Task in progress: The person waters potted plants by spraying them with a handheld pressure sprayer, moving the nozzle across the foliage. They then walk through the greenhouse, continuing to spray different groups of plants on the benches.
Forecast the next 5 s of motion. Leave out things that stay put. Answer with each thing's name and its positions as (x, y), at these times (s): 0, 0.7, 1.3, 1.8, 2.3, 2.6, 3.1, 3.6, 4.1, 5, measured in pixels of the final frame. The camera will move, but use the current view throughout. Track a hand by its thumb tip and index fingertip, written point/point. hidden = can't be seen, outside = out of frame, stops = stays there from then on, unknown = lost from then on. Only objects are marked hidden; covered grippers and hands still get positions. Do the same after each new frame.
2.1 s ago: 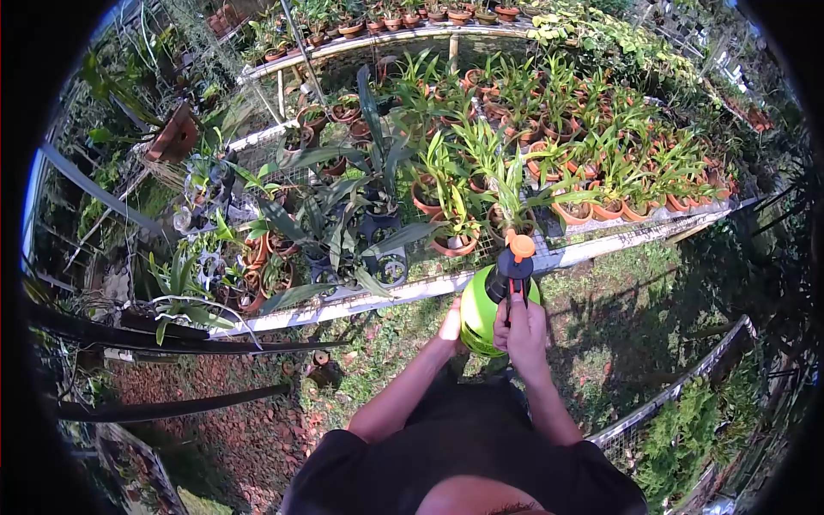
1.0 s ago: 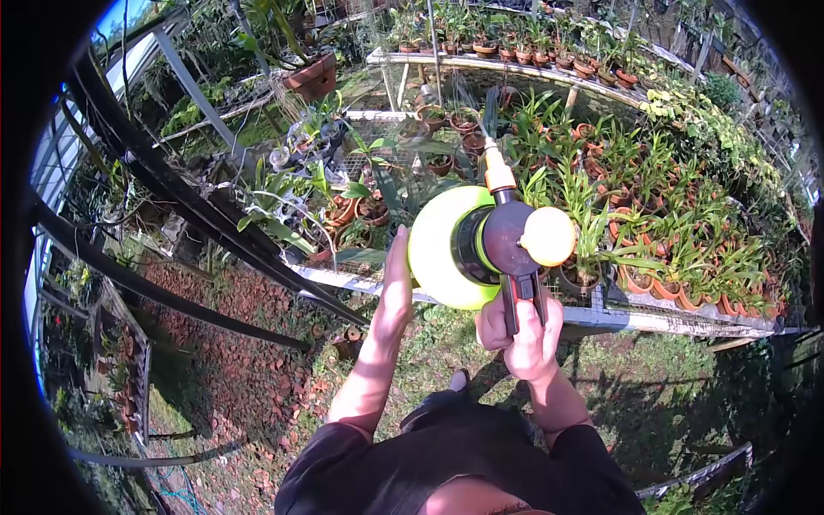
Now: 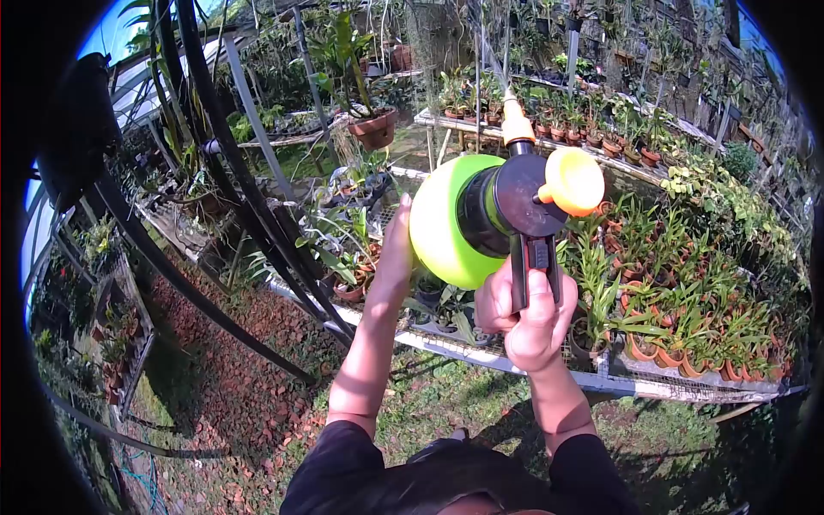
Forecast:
green pressure sprayer with orange pump knob: (488, 215) (499, 178) (495, 188) (524, 196) (615, 333) (618, 496) hidden hidden (523, 430) (491, 385)
left hand: (410, 201)/(436, 198) (403, 171)/(443, 167) (418, 180)/(448, 178) (427, 178)/(468, 173) (432, 222)/(478, 204) (380, 281)/(471, 247) (306, 212)/(453, 192) (429, 264)/(515, 231) (476, 370)/(503, 358) (469, 364)/(489, 379)
right hand: (537, 272)/(504, 302) (563, 234)/(520, 275) (537, 234)/(504, 269) (578, 298)/(531, 323) outside unknown

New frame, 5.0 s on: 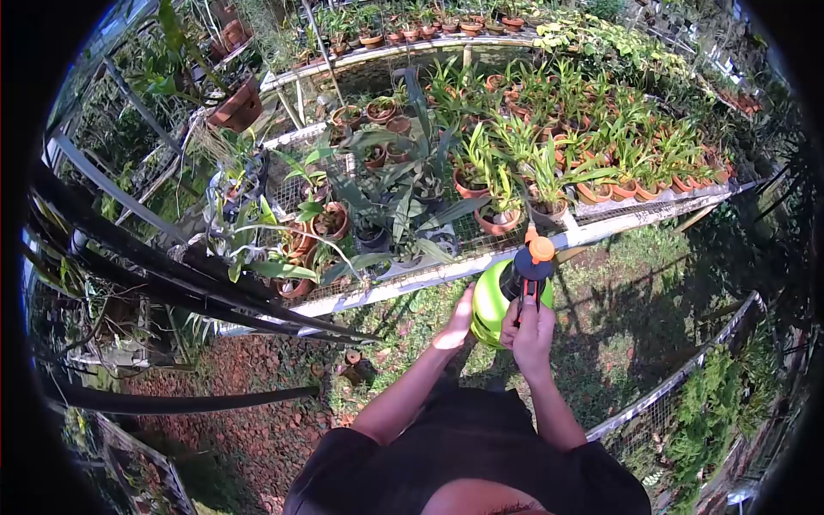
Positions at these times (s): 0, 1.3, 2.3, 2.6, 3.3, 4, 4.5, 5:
green pressure sprayer with orange pump knob: (514, 291) (487, 341) (533, 373) (534, 360) (530, 363) (500, 351) (496, 328) (492, 295)
left hand: (472, 284)/(496, 287) (456, 351)/(475, 346) (502, 374)/(512, 370) (489, 362)/(506, 357) (500, 365)/(517, 365) (462, 362)/(482, 356) (461, 340)/(477, 335) (453, 312)/(470, 315)
right hand: (529, 295)/(517, 323) (497, 336)/(501, 355) (551, 375)/(550, 393) (562, 375)/(561, 395) (544, 356)/(548, 378) (516, 349)/(521, 370) (507, 331)/(510, 352) (510, 278)/(508, 306)

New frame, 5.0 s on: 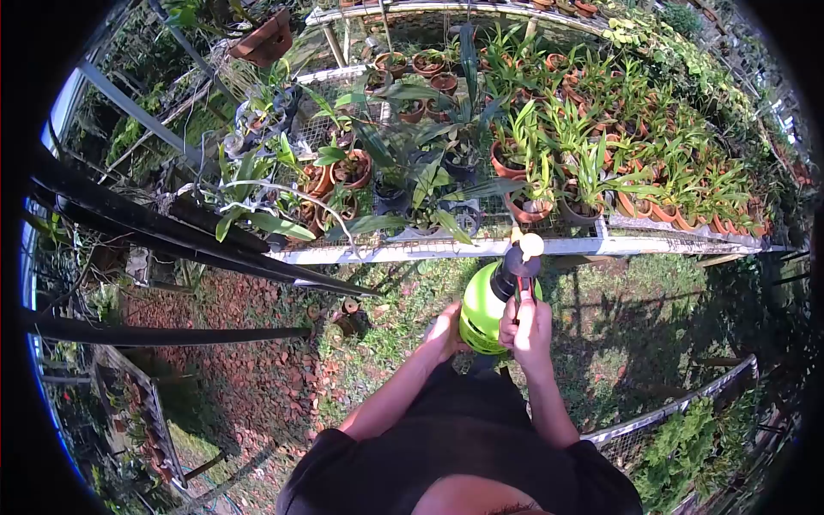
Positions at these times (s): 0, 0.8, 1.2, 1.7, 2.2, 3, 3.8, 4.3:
green pressure sprayer with orange pump knob: (502, 296) (445, 283) (434, 277) (444, 276) (405, 251) (425, 240) (440, 239) (460, 228)
left hand: (458, 299)/(475, 305) (410, 289)/(437, 295) (406, 284)/(435, 293) (413, 287)/(441, 296) (372, 265)/(403, 271) (391, 252)/(423, 262) (406, 247)/(437, 261) (425, 231)/(457, 247)
right hand: (527, 291)/(516, 320) (447, 265)/(438, 291) (425, 257)/(416, 284) (441, 255)/(428, 283) (396, 237)/(390, 270) (415, 221)/(407, 252) (433, 212)/(421, 242) (468, 210)/(453, 240)

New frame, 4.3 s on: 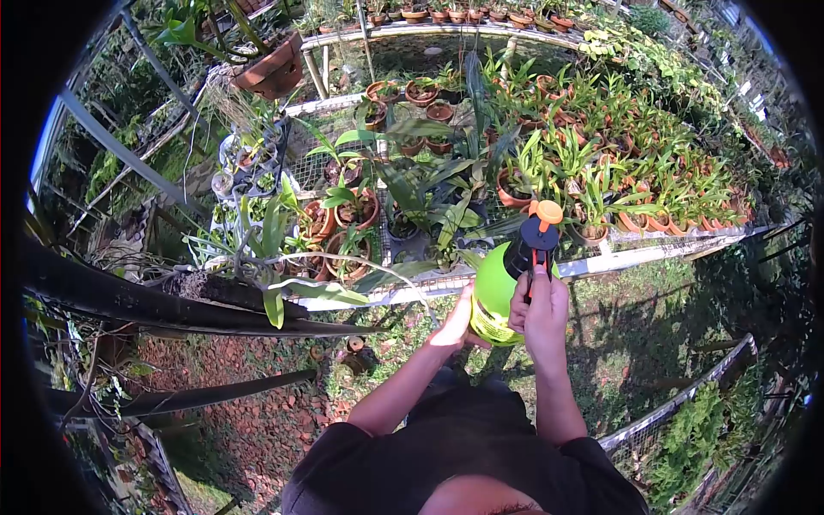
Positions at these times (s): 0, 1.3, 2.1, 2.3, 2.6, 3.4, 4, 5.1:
green pressure sprayer with orange pump knob: (514, 277) (610, 251) (643, 263) (636, 279) (637, 301) (533, 392) (498, 401) (493, 378)
left hand: (469, 279)/(495, 289) (566, 263)/(574, 275) (608, 270)/(610, 282) (601, 283)/(603, 296) (604, 294)/(605, 311) (500, 387)/(519, 391) (466, 403)/(491, 396) (473, 395)/(487, 386)
right hand: (539, 268)/(528, 297) (646, 235)/(639, 255) (675, 253)/(671, 267) (665, 267)/(661, 282) (671, 292)/(666, 312) (555, 397)/(554, 417) (505, 405)/(505, 420) (496, 369)/(496, 383)

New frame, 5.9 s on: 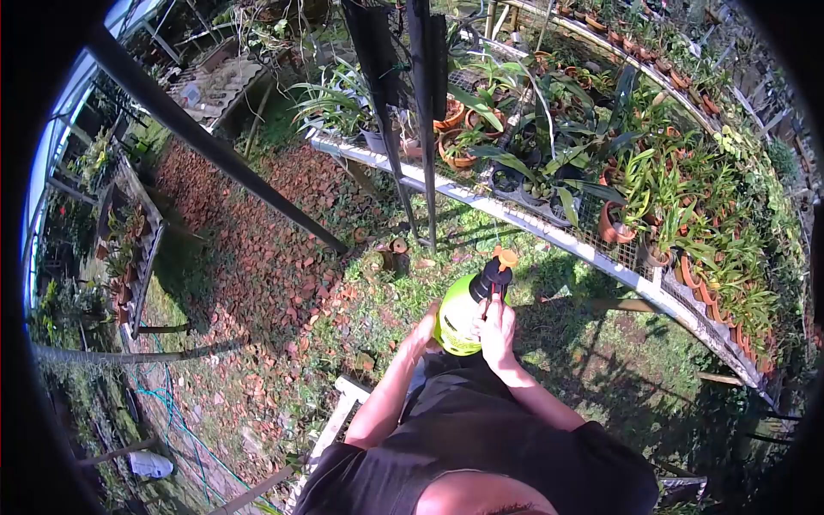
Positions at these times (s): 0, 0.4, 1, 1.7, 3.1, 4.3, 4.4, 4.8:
green pressure sprayer with orange pump knob: (471, 305) (483, 271) (475, 243) (433, 243) (545, 202) (459, 277) (457, 276) (415, 263)
left hand: (434, 303)/(454, 316) (443, 268)/(459, 282) (432, 247)/(449, 257) (396, 232)/(417, 254) (454, 175)/(471, 165) (424, 271)/(438, 288) (420, 270)/(435, 286) (388, 253)/(411, 272)
right hand: (497, 295)/(483, 313) (503, 260)/(489, 283) (490, 222)/(474, 244) (434, 226)/(414, 241) (577, 284)/(538, 307) (465, 261)/(454, 281) (468, 262)/(455, 280) (423, 262)/(405, 277)

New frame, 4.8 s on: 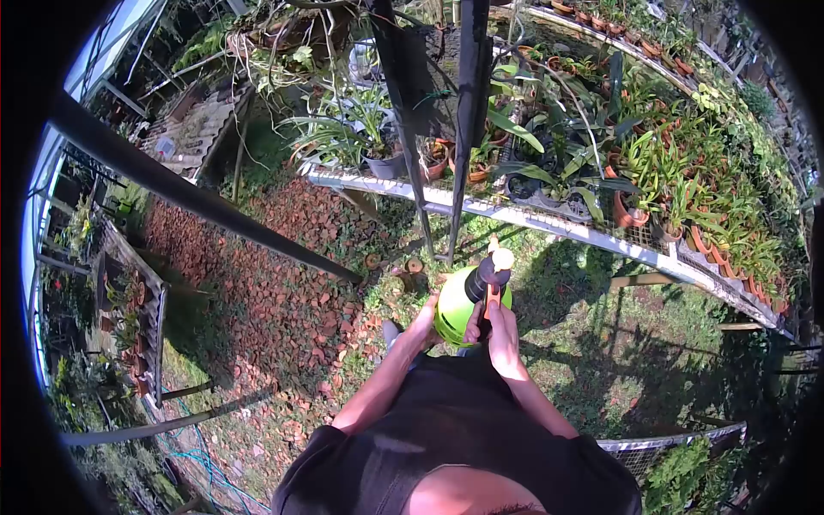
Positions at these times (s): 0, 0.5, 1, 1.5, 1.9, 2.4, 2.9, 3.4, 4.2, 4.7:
green pressure sprayer with orange pump knob: (474, 297) (379, 292) (456, 312) (512, 308) (536, 315) (451, 319) (342, 309) (327, 273) (270, 271) (251, 278)
left hand: (436, 289)/(461, 302) (354, 283)/(378, 293) (419, 285)/(433, 292) (467, 294)/(480, 303) (487, 297)/(492, 306) (409, 303)/(423, 313) (323, 296)/(347, 311) (302, 272)/(320, 284) (268, 259)/(283, 266) (251, 269)/(264, 278)
right hand: (495, 300)/(477, 318) (383, 298)/(365, 314) (471, 353)/(447, 366) (535, 337)/(518, 355) (574, 345)/(552, 364) (480, 352)/(459, 366) (333, 321)/(322, 328) (301, 268)/(295, 276) (237, 266)/(232, 266) (224, 269)/(219, 272)

